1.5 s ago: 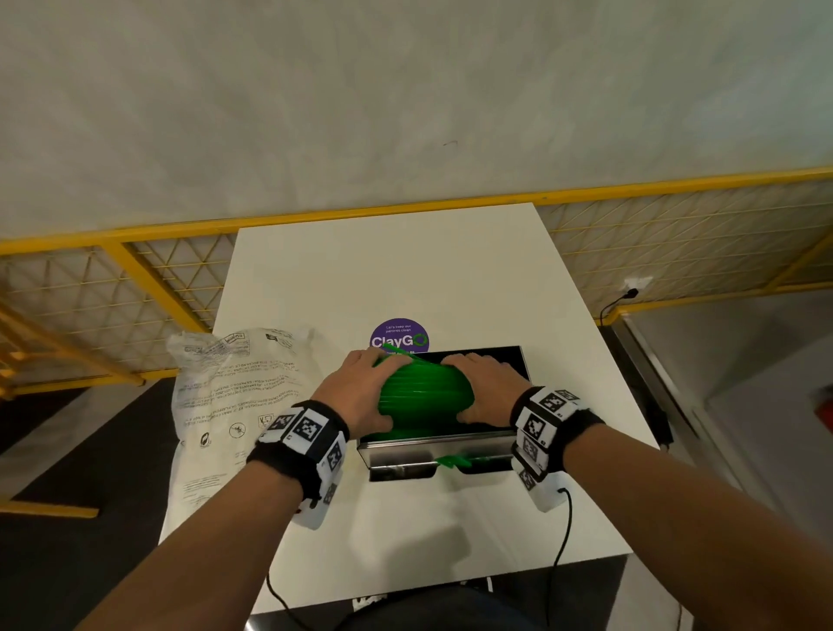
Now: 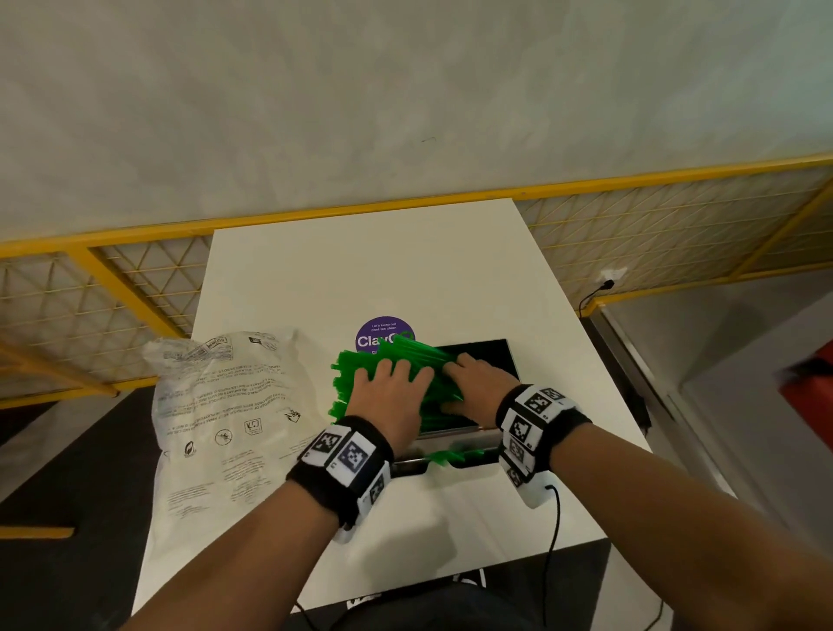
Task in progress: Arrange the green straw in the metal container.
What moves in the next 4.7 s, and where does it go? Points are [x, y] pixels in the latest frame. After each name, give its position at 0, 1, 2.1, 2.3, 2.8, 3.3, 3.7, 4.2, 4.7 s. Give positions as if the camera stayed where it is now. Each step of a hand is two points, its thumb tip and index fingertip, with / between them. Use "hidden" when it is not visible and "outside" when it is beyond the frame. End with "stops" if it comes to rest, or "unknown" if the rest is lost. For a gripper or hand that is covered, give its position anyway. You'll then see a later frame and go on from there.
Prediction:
large bundle of green straws: [406, 370] [403, 375] [404, 373] [404, 373] [404, 373] [402, 371] [406, 372] [413, 381] [399, 387]
left hand: [411, 403]/[426, 359] [409, 434]/[406, 418] [418, 409]/[406, 396] [405, 423]/[400, 429] [426, 445]/[414, 407] [421, 432]/[393, 425] [414, 417]/[406, 399] [404, 394]/[381, 355] [338, 362]/[342, 331]
right hand: [442, 406]/[444, 375] [441, 443]/[443, 432] [426, 446]/[428, 414] [421, 448]/[421, 410] [425, 452]/[435, 424] [422, 453]/[430, 422] [429, 444]/[432, 402] [464, 375]/[480, 336] [442, 402]/[435, 358]

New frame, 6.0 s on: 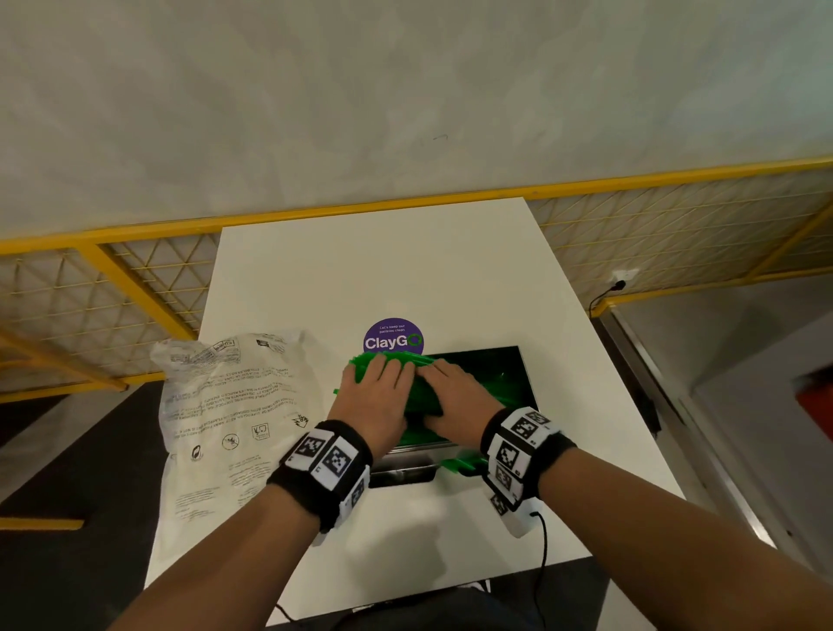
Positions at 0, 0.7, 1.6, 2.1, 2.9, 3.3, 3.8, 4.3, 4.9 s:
left hand: [405, 405]/[408, 356] [410, 414]/[404, 366] [415, 394]/[378, 344] [355, 371]/[363, 347] [378, 363]/[378, 349] [440, 387]/[431, 345] [381, 422]/[401, 401] [430, 468]/[434, 429] [420, 431]/[420, 414]
right hand: [424, 415]/[414, 369] [469, 410]/[461, 378] [463, 418]/[453, 361] [432, 429]/[429, 367] [422, 415]/[422, 359] [452, 418]/[450, 372] [463, 420]/[467, 385] [452, 448]/[458, 413] [454, 460]/[457, 434]

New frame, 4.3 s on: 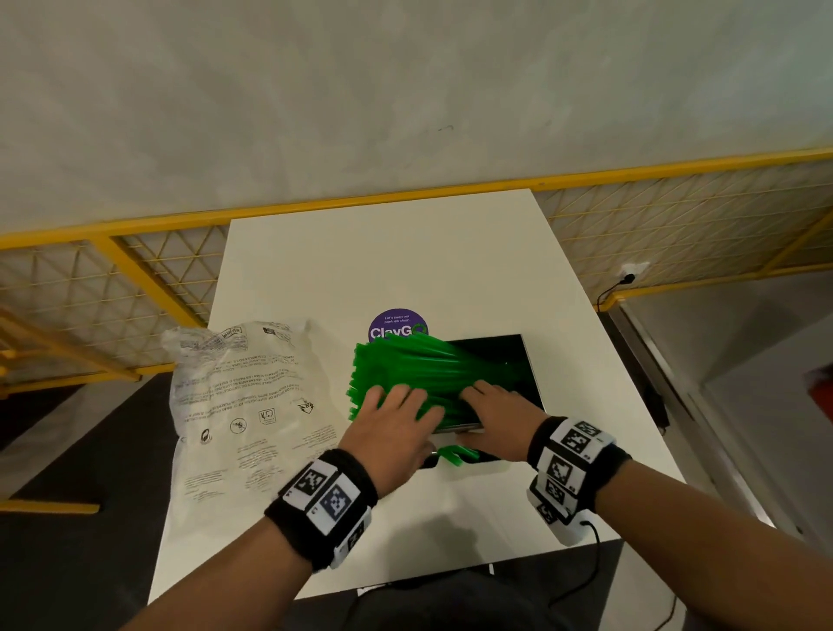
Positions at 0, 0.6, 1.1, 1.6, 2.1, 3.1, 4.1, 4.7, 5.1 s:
large bundle of green straws: [416, 372] [420, 371] [420, 368] [420, 371] [412, 379] [402, 382] [393, 382] [393, 380] [400, 375]
left hand: [431, 453]/[435, 415] [422, 416]/[422, 401] [414, 412]/[417, 395] [411, 418]/[416, 391] [348, 371]/[344, 370] [384, 373]/[380, 370] [362, 380]/[366, 370] [369, 378]/[364, 359] [418, 390]/[397, 336]
right hand: [454, 434]/[460, 401] [455, 446]/[459, 421] [457, 451]/[449, 416] [449, 435]/[449, 398] [444, 421]/[458, 387] [407, 427]/[421, 337] [397, 424]/[407, 341] [391, 422]/[420, 345] [396, 416]/[426, 328]

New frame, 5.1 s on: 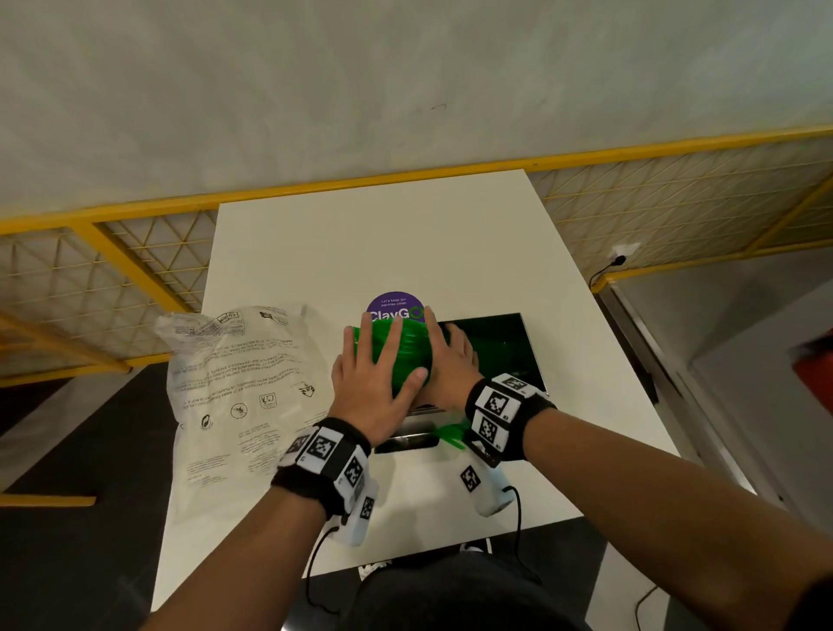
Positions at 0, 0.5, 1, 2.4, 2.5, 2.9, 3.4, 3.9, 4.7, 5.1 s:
large bundle of green straws: [402, 355] [430, 363] [441, 363] [439, 363] [440, 363] [443, 370] stops
small bunch of green straws: [452, 433] [452, 433] [455, 433] [450, 436] [451, 437] [456, 441] [464, 444] [482, 449] [480, 461] [480, 459]
single green straw: hidden hidden hidden hidden hidden hidden hidden [497, 488] [457, 507] [457, 507]
left hand: [422, 369]/[398, 316] [419, 370]/[404, 326] [414, 369]/[400, 327] [405, 365]/[400, 328] [408, 362]/[402, 329] [410, 374]/[405, 342] [408, 376]/[405, 343] [409, 377]/[405, 343] [409, 378]/[403, 337] [408, 377]/[402, 336]
right hand: [398, 396]/[426, 308] [469, 381]/[467, 347] [455, 441]/[464, 436] [456, 438]/[462, 441] [457, 441]/[464, 443] [460, 448]/[467, 447] [484, 446]/[484, 445] [518, 464]/[513, 465] [504, 485]/[513, 474] [504, 483]/[507, 459]

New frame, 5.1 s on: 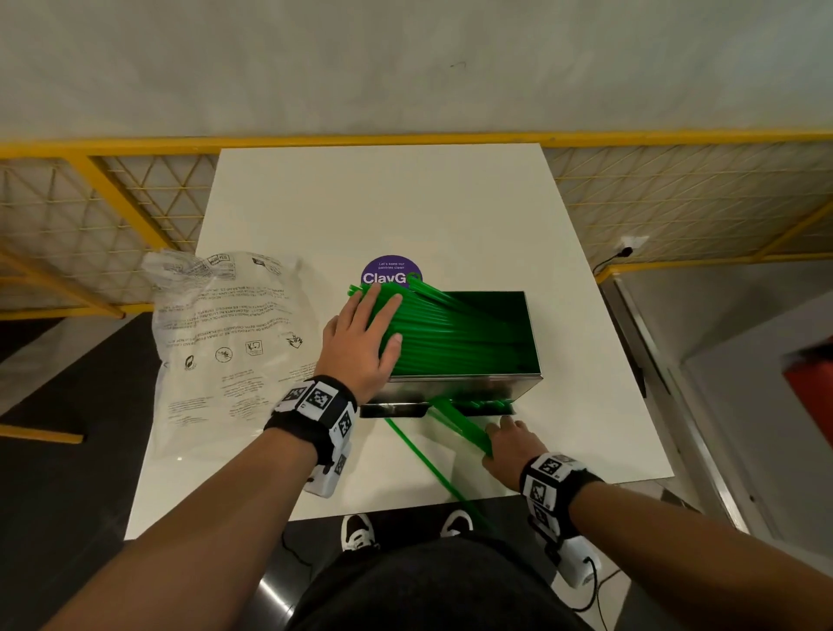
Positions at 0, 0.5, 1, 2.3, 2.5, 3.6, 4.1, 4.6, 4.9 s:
large bundle of green straws: [433, 332] [435, 332] [433, 332] [435, 332] [432, 333] [402, 342] [424, 331] [417, 330] [413, 328]
small bunch of green straws: [462, 425] [462, 425] [472, 422] [414, 458] [457, 462] [367, 310] hidden hidden hidden
left hand: [397, 334]/[395, 293] [397, 333]/[395, 296] [398, 335]/[395, 298] [398, 335]/[395, 295] [389, 326]/[388, 283] [305, 258]/[310, 238] [392, 311]/[381, 280] [406, 319]/[387, 282] [403, 313]/[375, 268]
right hand: [483, 452]/[489, 430] [487, 450]/[489, 446] [485, 446]/[487, 436] [461, 485]/[468, 469] [513, 479]/[517, 466] [424, 339]/[416, 316] [458, 365]/[459, 309] [447, 369]/[440, 312] [441, 355]/[438, 307]

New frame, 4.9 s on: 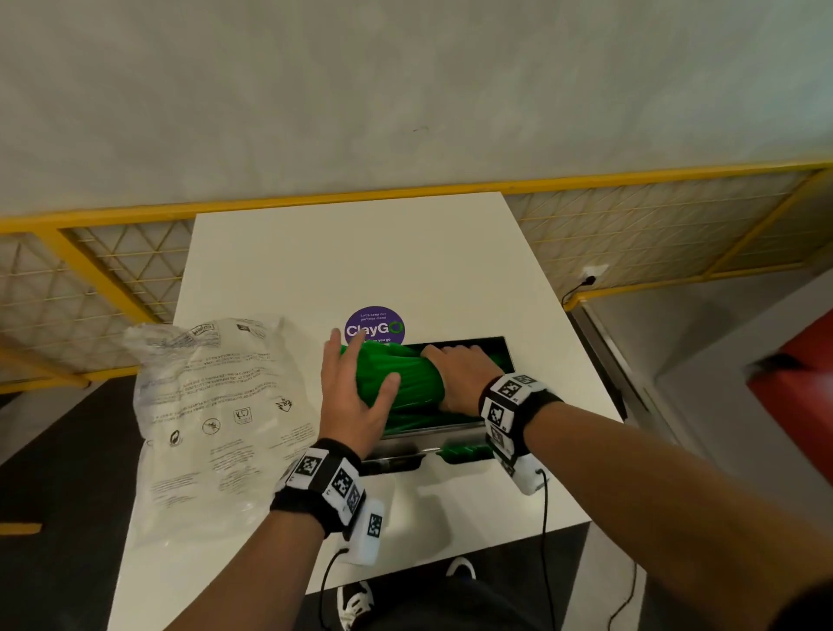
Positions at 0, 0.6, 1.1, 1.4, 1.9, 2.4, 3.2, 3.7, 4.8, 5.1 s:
left hand: [393, 371]/[362, 329] [386, 373]/[362, 332] [385, 368]/[350, 332] [403, 384]/[363, 339] [413, 417]/[420, 399] [440, 438]/[415, 359] [404, 384]/[400, 360] [395, 378]/[381, 345] [386, 377]/[372, 339] [396, 367]/[399, 317]
right hand: [431, 405]/[424, 358] [453, 404]/[456, 346] [453, 370]/[456, 340] [428, 385]/[427, 353] [431, 382]/[422, 364] [442, 419]/[425, 349] [443, 415]/[430, 369] [436, 423]/[416, 355] [428, 408]/[415, 349] [423, 399]/[417, 348]

